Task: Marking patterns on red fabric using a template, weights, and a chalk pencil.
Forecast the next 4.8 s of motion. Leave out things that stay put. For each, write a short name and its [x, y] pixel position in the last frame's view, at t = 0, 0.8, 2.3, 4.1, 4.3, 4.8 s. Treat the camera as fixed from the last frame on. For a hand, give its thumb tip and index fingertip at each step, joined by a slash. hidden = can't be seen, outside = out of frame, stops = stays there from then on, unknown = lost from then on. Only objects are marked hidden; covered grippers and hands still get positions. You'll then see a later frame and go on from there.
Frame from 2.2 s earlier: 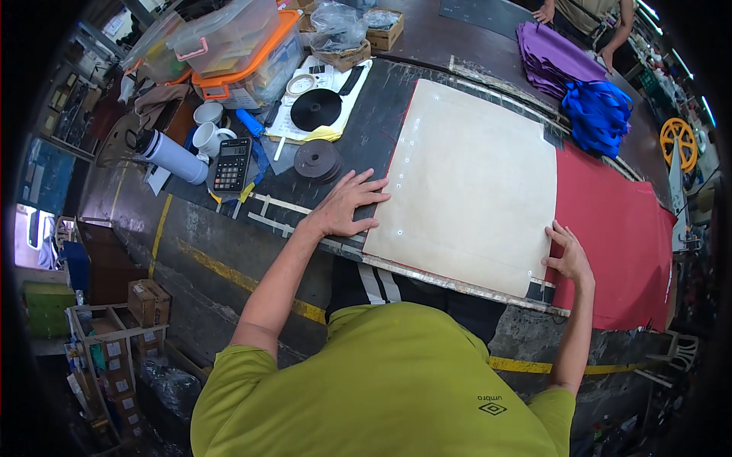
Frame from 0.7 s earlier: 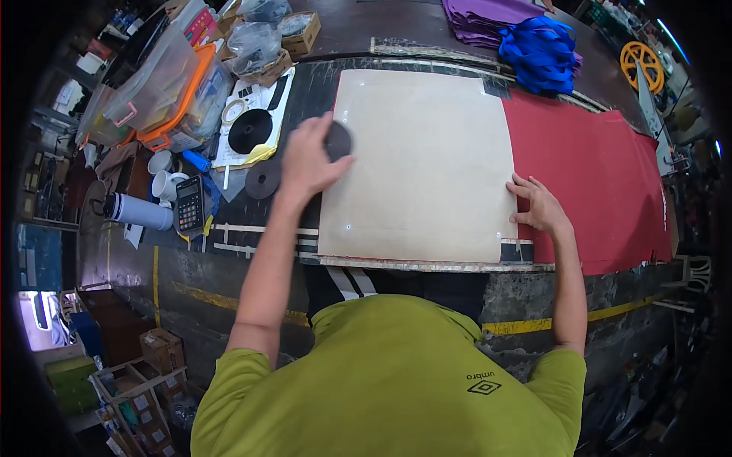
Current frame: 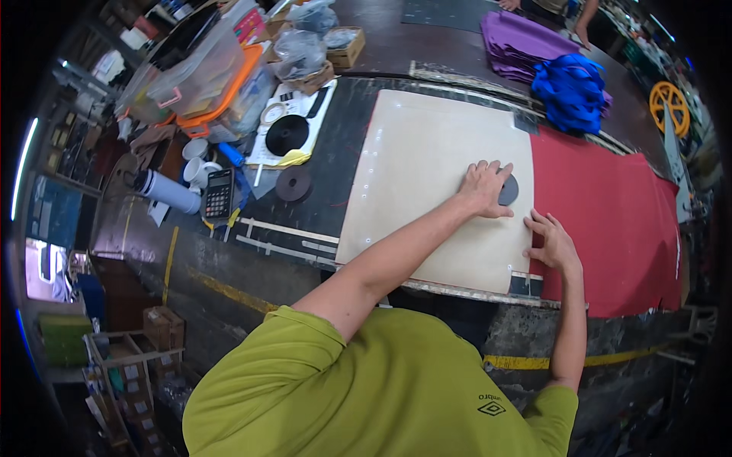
gray round disc weight: [293, 183] [298, 181] [409, 165] stops
white chalk pencil: [258, 175] [258, 175] [263, 173] [522, 260] [509, 243] [376, 238]
left hand: [503, 209]/[503, 170] [310, 195]/[286, 162] [265, 176]/[260, 169] [480, 277]/[498, 265] [438, 281]/[452, 262] [360, 272]/[367, 256]
right hand: [530, 257]/[529, 219] [531, 255]/[528, 217] [526, 241]/[534, 213] [531, 266]/[528, 260] [513, 249]/[511, 239] [394, 241]/[385, 234]

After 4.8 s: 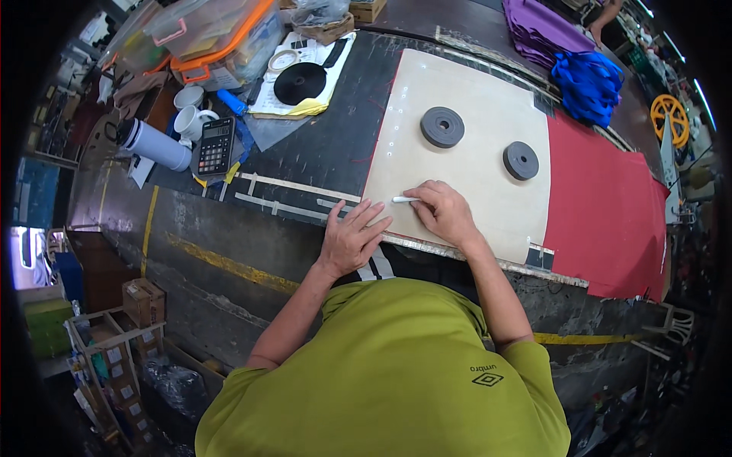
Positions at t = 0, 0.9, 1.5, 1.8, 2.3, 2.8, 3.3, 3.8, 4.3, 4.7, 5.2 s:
white chalk pencil: [405, 199] [400, 151] [396, 147] [400, 134] [396, 140] [405, 116] [400, 119] [408, 103] [400, 103] [395, 101] [412, 87]
left hand: [378, 236]/[387, 218] [382, 190]/[385, 180] [382, 186]/[384, 176] [382, 186]/[384, 174] [382, 187]/[384, 174] [390, 149]/[393, 137] stops
right hand: [418, 204]/[410, 195] [409, 154]/[404, 147] [404, 148]/[406, 143] [407, 137]/[406, 132] [407, 138]/[411, 133] [419, 117]/[412, 114] [411, 121]/[407, 119] [417, 105]/[415, 101] [409, 103]/[411, 100] [399, 105]/[401, 100] [419, 90]/[418, 86]

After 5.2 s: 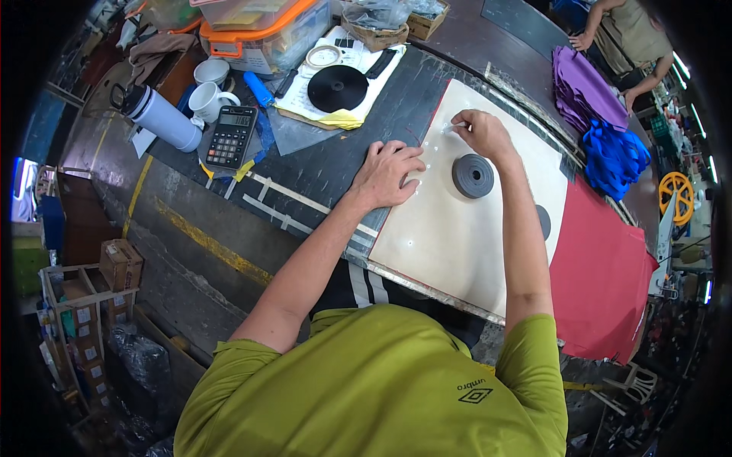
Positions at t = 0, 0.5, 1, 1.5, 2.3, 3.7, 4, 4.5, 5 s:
gray round disc weight: [472, 176] [472, 176] [472, 176] [472, 176] [472, 176] [472, 176] [472, 176] [466, 173] [321, 157]
white chalk pencil: [455, 127] [447, 129] [450, 123] [477, 111] [470, 101] [556, 169] [535, 158] [321, 133] [290, 131]
left hand: [413, 183]/[419, 170] [412, 184]/[419, 170] [412, 184]/[419, 170] [447, 157]/[450, 144] [456, 127]/[463, 117] [541, 190]/[545, 180] [533, 163]/[533, 170] [328, 139]/[321, 146] [287, 135]/[283, 134]
right hand: [458, 129]/[457, 123] [453, 124]/[457, 122] [453, 121]/[455, 118] [482, 109]/[482, 106] [474, 101]/[475, 101] [559, 165]/[560, 168] [538, 168]/[540, 160] [450, 179]/[481, 154] [320, 174]/[330, 138]

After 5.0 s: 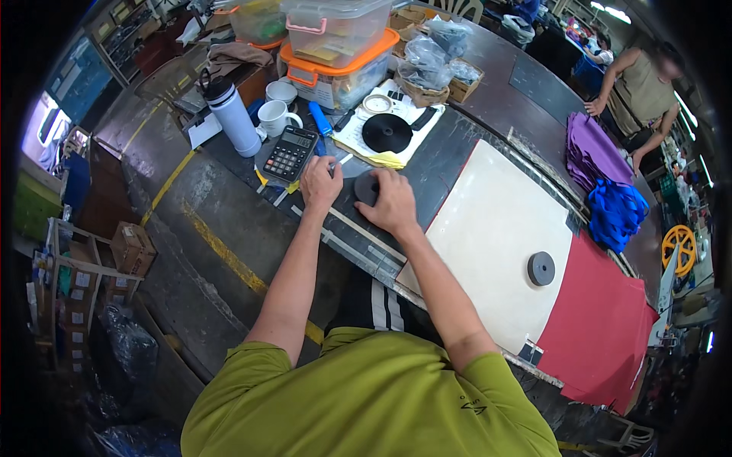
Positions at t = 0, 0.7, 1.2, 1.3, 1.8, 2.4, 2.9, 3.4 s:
beige cardboard template: [492, 246] [492, 246] [492, 246] [492, 246] [492, 246] [497, 245] [408, 138] [346, 52]
gray round disc weight: [541, 268] [538, 263] [359, 171] [353, 172] [361, 173] stops
left hand: [337, 165]/[333, 164] [343, 204]/[344, 197] [385, 266]/[389, 256] [385, 271]/[387, 258] [420, 245]/[416, 215] [438, 225]/[433, 223] [363, 38]/[359, 43] outside
right hand: [362, 203]/[377, 173] [527, 257]/[553, 253] [353, 186]/[369, 159] [338, 188]/[358, 158] [546, 280]/[557, 280] [556, 292]/[555, 289] [494, 203]/[491, 195] [515, 300]/[516, 293]

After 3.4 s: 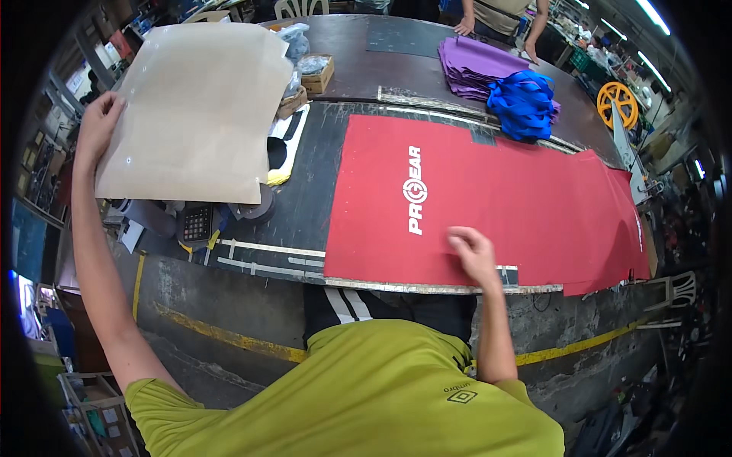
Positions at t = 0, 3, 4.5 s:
beige cardboard template: [197, 112] [246, 124] [246, 124]
red fabric panel with logo: [480, 206] [427, 202] [411, 202]
left hand: [121, 97]/[120, 105] [92, 380]/[70, 327] [335, 257]/[318, 246]
right hand: [455, 236]/[454, 229] [385, 244]/[383, 226] [492, 253]/[501, 254]

